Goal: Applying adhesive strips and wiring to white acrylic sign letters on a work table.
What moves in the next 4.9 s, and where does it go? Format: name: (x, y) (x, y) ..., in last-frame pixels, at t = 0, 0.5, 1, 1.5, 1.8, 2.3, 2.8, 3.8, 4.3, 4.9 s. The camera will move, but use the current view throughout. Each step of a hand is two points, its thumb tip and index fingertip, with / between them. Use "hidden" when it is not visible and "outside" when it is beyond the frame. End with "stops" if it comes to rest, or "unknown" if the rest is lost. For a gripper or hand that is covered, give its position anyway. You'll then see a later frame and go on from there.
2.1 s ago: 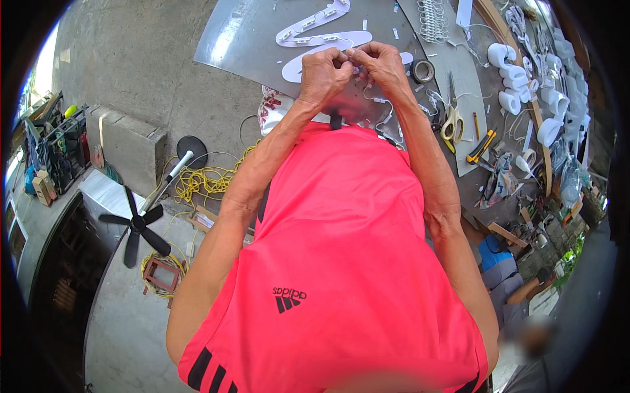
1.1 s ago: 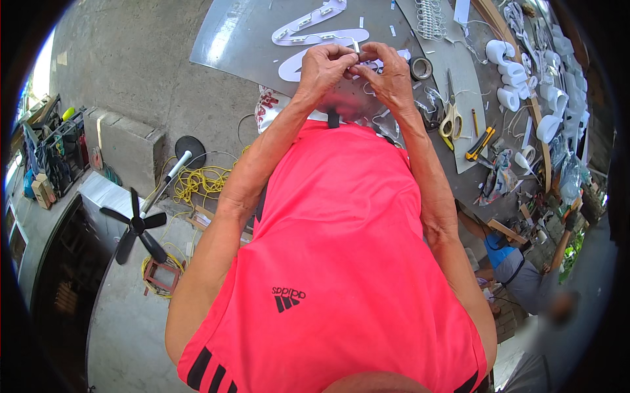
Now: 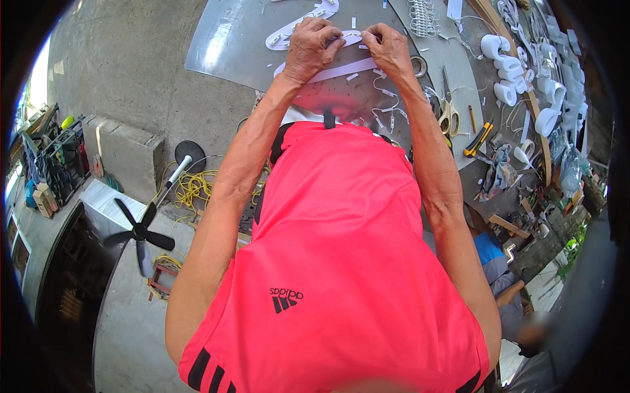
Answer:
white acrylic script letter W: (345, 39) (345, 39) (345, 39) (345, 39) (345, 39) (345, 39) (335, 43) (342, 51) (342, 58) (342, 58)
wired string of white LED modules: (378, 79) (377, 80) (379, 82) (379, 81) (378, 80) (379, 79) (378, 80) (349, 90) (331, 97) (337, 102)
left hand: (344, 43)/(342, 34) (348, 47)/(345, 30) (347, 42)/(344, 35) (345, 40)/(342, 36) (346, 41)/(343, 36) (347, 40)/(343, 36) (328, 41)/(328, 25) (334, 51)/(326, 48) (332, 55)/(329, 51) (338, 74)/(332, 69)
right hand: (363, 33)/(368, 34) (360, 33)/(366, 34) (358, 34)/(365, 34) (363, 32)/(365, 29) (360, 36)/(362, 32) (358, 35)/(361, 32) (352, 32)/(361, 31) (346, 48)/(350, 50) (348, 47)/(350, 45) (348, 46)/(351, 44)

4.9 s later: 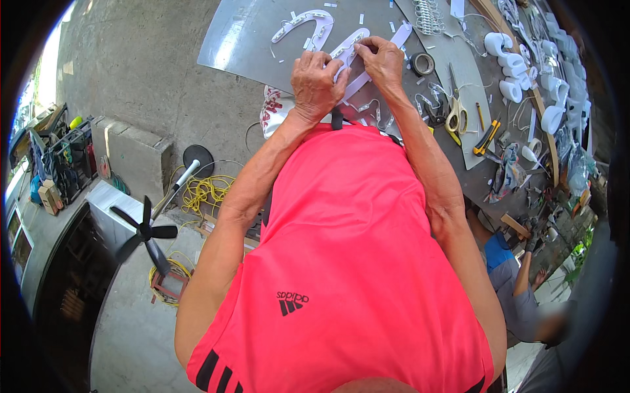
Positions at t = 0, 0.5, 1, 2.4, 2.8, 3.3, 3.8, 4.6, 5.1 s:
wired string of white LED modules: (346, 100) (352, 100) (354, 100) (357, 92) (360, 90) (361, 89) (363, 111) stops
left hand: (347, 71)/(341, 66) (359, 67)/(349, 59) (362, 69)/(358, 64) (363, 72)/(363, 76) (365, 71)/(364, 75) (367, 72)/(367, 75) (352, 72)/(350, 70) (351, 74)/(349, 69) (346, 77)/(343, 74)
right hand: (357, 45)/(359, 44) (368, 48)/(369, 50) (371, 57)/(371, 58) (371, 62)/(366, 64) (373, 62)/(367, 65) (372, 65)/(367, 68) (401, 57)/(394, 49) (361, 61)/(362, 62) (361, 59)/(363, 60)

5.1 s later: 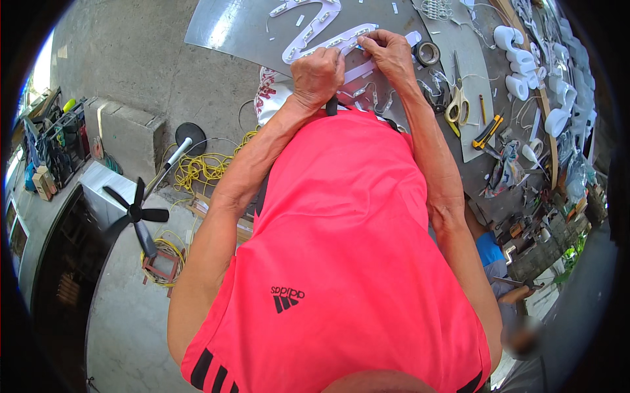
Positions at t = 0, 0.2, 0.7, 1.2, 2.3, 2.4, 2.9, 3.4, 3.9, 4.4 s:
wired string of white LED modules: (356, 93) (358, 92) (358, 93) (359, 93) (359, 93) (358, 93) (357, 94) (352, 91) (342, 89) (338, 91)
left hand: (342, 57)/(338, 53) (338, 56)/(337, 53) (345, 54)/(341, 47) (345, 51)/(343, 46) (346, 48)/(343, 47) (346, 48)/(343, 46) (325, 57)/(321, 51) (334, 72)/(323, 68) (330, 73)/(327, 71) (330, 70)/(331, 67)

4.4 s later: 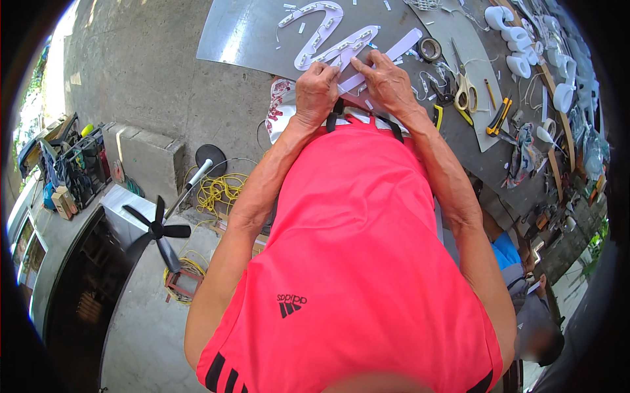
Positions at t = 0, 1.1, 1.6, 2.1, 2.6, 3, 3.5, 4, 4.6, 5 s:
white acrylic script letter W: (343, 49) (343, 49) (343, 49) (343, 49) (340, 38) (310, 36) (312, 42) (317, 43) (321, 42) (325, 39)
wired string of white LED modules: (346, 91) (352, 95) (362, 91) (349, 73) (357, 55) (341, 28) (348, 34) (349, 41) (344, 36) (338, 36)
left hand: (337, 73)/(337, 69) (346, 74)/(347, 78) (341, 72)/(339, 73) (337, 79)/(345, 71) (325, 46)/(310, 19) (296, 47)/(257, 34) (309, 46)/(308, 31) (314, 45)/(308, 32) (323, 32)/(327, 17) (314, 28)/(322, 15)
right hand: (368, 75)/(354, 61) (350, 65)/(350, 71) (389, 54)/(383, 49) (344, 78)/(344, 79) (358, 66)/(361, 66) (348, 33)/(351, 35) (351, 38)/(357, 36) (355, 40)/(360, 41) (350, 34)/(355, 36) (346, 36)/(352, 37)

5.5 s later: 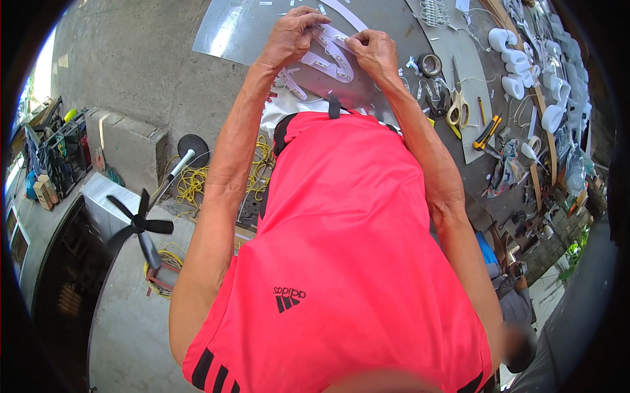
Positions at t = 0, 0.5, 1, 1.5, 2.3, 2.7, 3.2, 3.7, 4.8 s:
wired string of white LED modules: (341, 40) (339, 41) (339, 41) (339, 40) (340, 42) (340, 42) (341, 39) (371, 64) (357, 74)
left hand: (318, 30)/(328, 20) (315, 31)/(327, 18) (315, 30)/(326, 18) (317, 31)/(327, 19) (336, 38)/(330, 30) (334, 37)/(328, 30) (336, 34)/(331, 21) (363, 71)/(365, 67) (355, 65)/(354, 71)
right hand: (347, 41)/(352, 42) (346, 41)/(351, 43) (345, 41)/(350, 43) (345, 40)/(351, 42) (345, 40)/(352, 42) (347, 42)/(351, 41) (347, 35)/(355, 41) (373, 70)/(368, 62) (356, 77)/(361, 72)

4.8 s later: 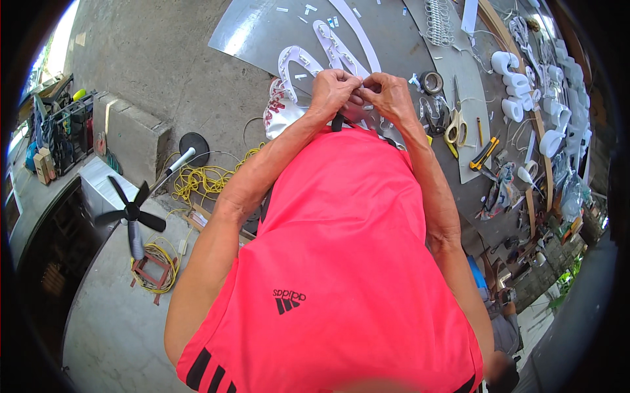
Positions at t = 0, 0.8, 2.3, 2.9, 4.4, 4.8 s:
wired string of white LED modules: (361, 86) (362, 91) (365, 94) (371, 93) (370, 103) (370, 103)
left hand: (360, 77)/(359, 83) (358, 82)/(358, 87) (359, 80)/(359, 86) (355, 75)/(365, 64) (358, 80)/(359, 74) (360, 82)/(360, 75)
right hand: (360, 90)/(365, 85) (362, 89)/(363, 85) (365, 100)/(374, 99) (373, 94)/(372, 98) (368, 89)/(369, 96) (367, 89)/(368, 95)

